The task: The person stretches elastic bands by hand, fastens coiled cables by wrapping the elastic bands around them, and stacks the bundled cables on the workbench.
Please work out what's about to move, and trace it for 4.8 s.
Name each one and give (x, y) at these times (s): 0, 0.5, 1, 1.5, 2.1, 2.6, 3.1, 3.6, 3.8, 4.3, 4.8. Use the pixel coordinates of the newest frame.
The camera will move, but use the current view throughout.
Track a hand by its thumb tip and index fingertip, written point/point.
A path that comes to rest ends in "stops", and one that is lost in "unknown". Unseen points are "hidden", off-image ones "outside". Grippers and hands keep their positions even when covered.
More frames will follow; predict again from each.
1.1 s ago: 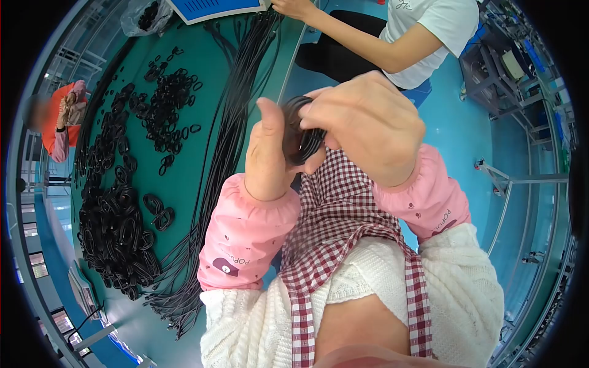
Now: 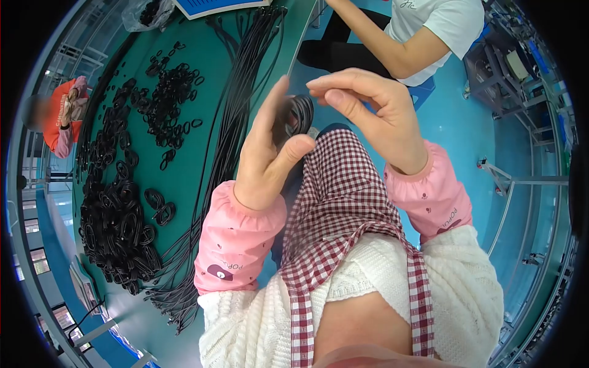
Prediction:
coiled black cable: (294, 118) (309, 133) (310, 129) (283, 136) (110, 195) (101, 156) hidden hidden hidden hidden hidden
black elastic band: hidden hidden hidden hidden hidden hidden hidden (231, 95) (278, 90) (206, 96) (270, 96)
left hand: (315, 142)/(283, 85) (334, 163)/(299, 101) (317, 149)/(306, 105) (299, 152)/(297, 121) (116, 202)/(105, 188) (102, 161)/(99, 150) (146, 124)/(142, 124) (221, 93)/(221, 92) (277, 97)/(271, 83) (157, 123)/(155, 112) (257, 98)/(258, 102)
right hand: (327, 103)/(316, 87) (312, 131)/(306, 107) (309, 125)/(303, 109) (277, 129)/(280, 111) (179, 171)/(156, 153) outside (276, 152)/(253, 153) (257, 88)/(253, 76) (282, 99)/(279, 89) (212, 97)/(207, 88) (284, 94)/(277, 89)

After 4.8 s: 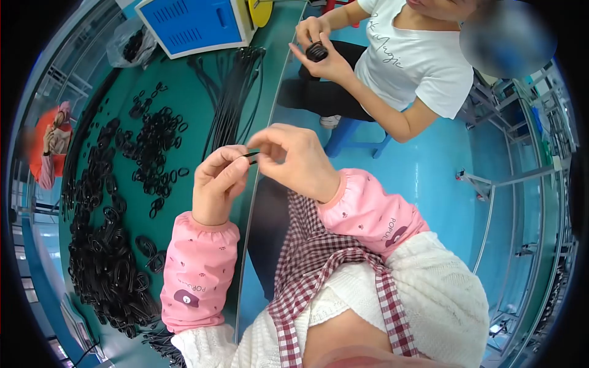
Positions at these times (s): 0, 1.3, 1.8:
black elastic band: (251, 156) (303, 165) (310, 177)
left hand: (239, 160)/(241, 164) (282, 162)/(294, 172) (273, 160)/(280, 173)
right hand: (264, 154)/(257, 149) (318, 167)/(312, 170) (336, 173)/(331, 176)

